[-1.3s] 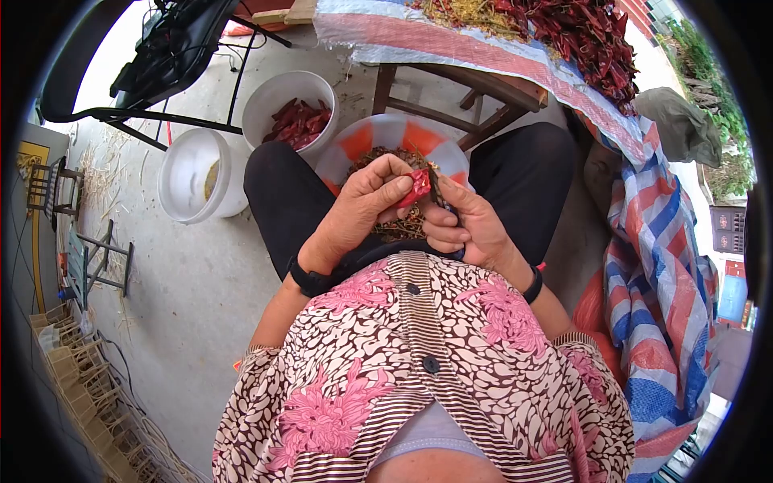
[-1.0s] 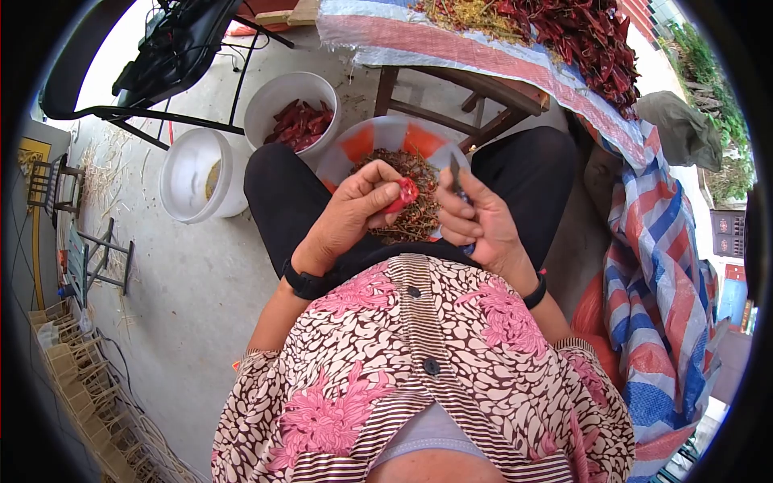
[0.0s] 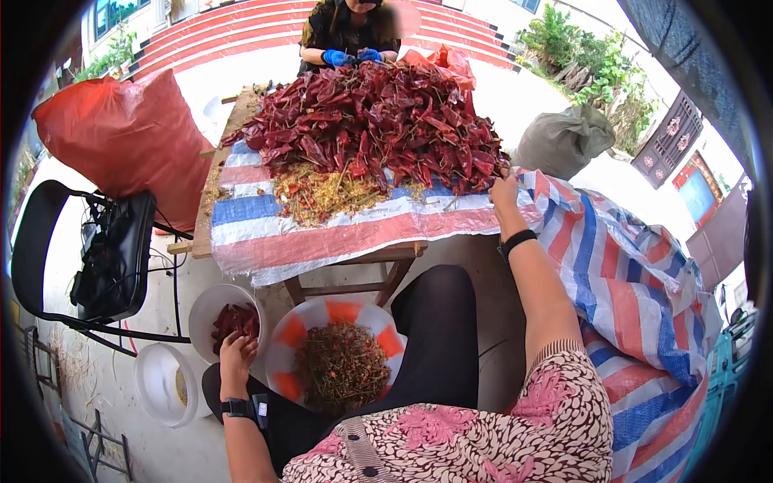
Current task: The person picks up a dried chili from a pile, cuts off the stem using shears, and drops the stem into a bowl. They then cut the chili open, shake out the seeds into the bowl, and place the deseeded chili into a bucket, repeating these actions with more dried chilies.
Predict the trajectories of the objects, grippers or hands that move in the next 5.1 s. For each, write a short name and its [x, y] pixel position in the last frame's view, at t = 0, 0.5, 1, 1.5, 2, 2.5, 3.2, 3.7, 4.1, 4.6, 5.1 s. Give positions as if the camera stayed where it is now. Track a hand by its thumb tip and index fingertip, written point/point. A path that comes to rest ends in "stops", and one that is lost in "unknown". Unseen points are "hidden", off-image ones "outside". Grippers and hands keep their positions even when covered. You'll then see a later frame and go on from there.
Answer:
small blue-handled shears: hidden hidden hidden [386, 280] [330, 362] [355, 349] [375, 324] hidden hidden hidden [358, 337]
dried red chili: hidden hidden [503, 158] [333, 302] [301, 362] [323, 374] [356, 385] [259, 340] [239, 320] hidden hidden
dried red chili: hidden hidden hidden hidden hidden hidden hidden hidden hidden [470, 162] [308, 297]
left hand: [241, 337]/[239, 330] [245, 337]/[241, 330] [245, 339]/[241, 331] [324, 345]/[291, 300] [312, 358]/[310, 343] [340, 374]/[334, 353] [353, 387]/[352, 377] [273, 349]/[256, 332] [250, 328]/[233, 309] [277, 345]/[274, 335] [281, 318]/[297, 300]
right hand: [497, 178]/[499, 170] [497, 174]/[502, 168] [500, 157]/[502, 153] [365, 285]/[357, 271] [310, 367]/[304, 356] [328, 356]/[328, 356] [362, 296]/[357, 306] [347, 354]/[350, 345] [458, 202]/[455, 198] [470, 166]/[466, 165] [345, 312]/[325, 311]

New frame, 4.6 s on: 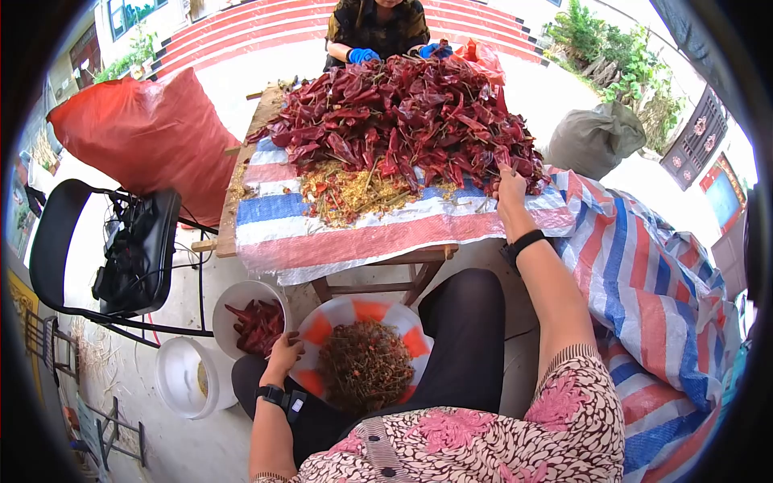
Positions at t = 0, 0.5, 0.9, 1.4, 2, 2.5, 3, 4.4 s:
small blue-handled shears: hidden [383, 346] [372, 359] [367, 375] [381, 365] [390, 362] [379, 359] hidden
dried red chili: [502, 162] [333, 305] [315, 354] [325, 373] [346, 378] [332, 376] [321, 378] hidden
left hand: [301, 344]/[298, 334] [304, 325]/[321, 305] [314, 368]/[313, 342] [333, 376]/[323, 358] [343, 383]/[351, 371] [340, 386]/[335, 366] [332, 388]/[308, 354] [315, 356]/[307, 322]
right hand: [503, 167]/[499, 165] [370, 322]/[349, 319] [356, 352]/[345, 349] [339, 382]/[338, 371] [363, 359]/[359, 362] [373, 346]/[369, 350] [360, 367]/[357, 363] [512, 181]/[512, 176]

